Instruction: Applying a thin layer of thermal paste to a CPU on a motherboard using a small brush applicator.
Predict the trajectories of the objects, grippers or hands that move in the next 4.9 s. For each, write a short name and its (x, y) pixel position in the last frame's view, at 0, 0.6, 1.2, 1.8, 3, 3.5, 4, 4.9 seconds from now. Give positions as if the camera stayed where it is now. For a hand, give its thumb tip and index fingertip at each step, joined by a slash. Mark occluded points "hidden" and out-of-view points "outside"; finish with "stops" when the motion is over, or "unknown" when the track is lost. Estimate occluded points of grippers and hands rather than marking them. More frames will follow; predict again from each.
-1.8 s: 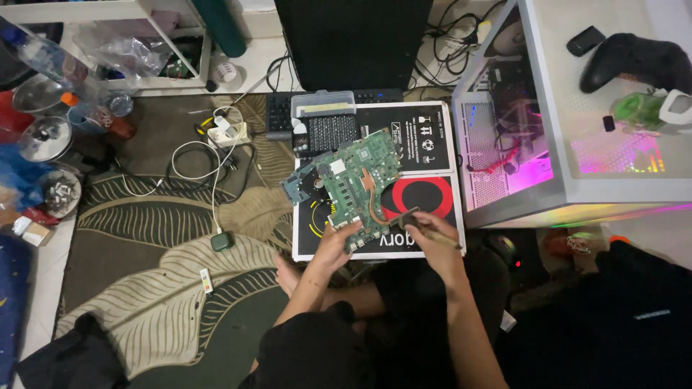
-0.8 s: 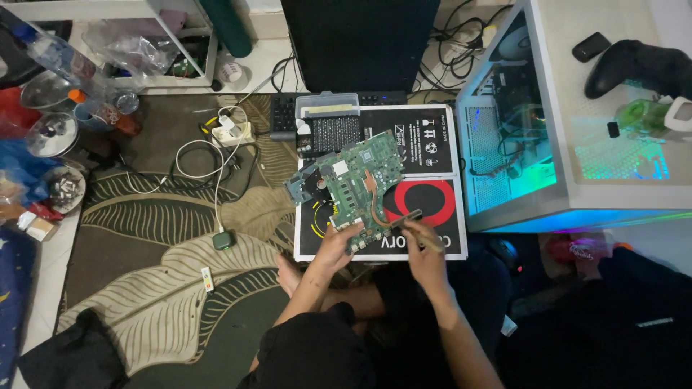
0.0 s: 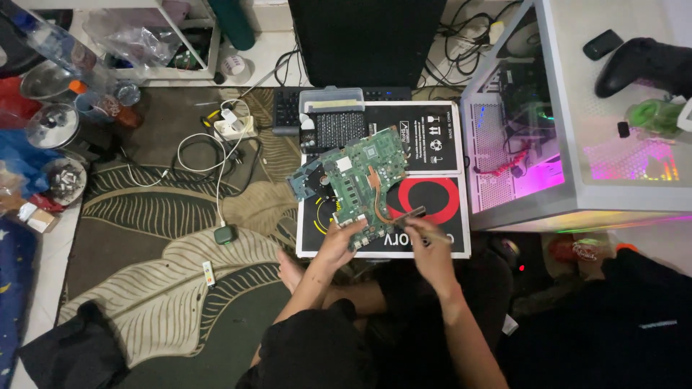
small wooden-handled brush: (429, 233) (424, 239) (425, 238) (445, 228) (444, 231) (444, 231) (442, 233) (442, 236)
right hand: (405, 230)/(404, 223) (400, 234)/(400, 228) (403, 233)/(404, 226) (419, 224)/(420, 218) (417, 224)/(415, 218) (415, 226)/(415, 219) (413, 228)/(412, 222) (419, 223)/(408, 222)

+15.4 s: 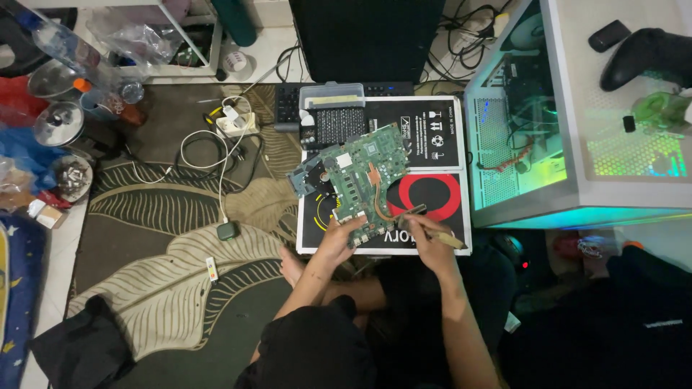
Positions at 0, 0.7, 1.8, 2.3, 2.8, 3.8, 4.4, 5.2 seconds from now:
right hand: (410, 223)/(402, 218) (414, 221)/(406, 215) (411, 223)/(407, 216) (419, 219)/(414, 209) (413, 223)/(404, 218) stops

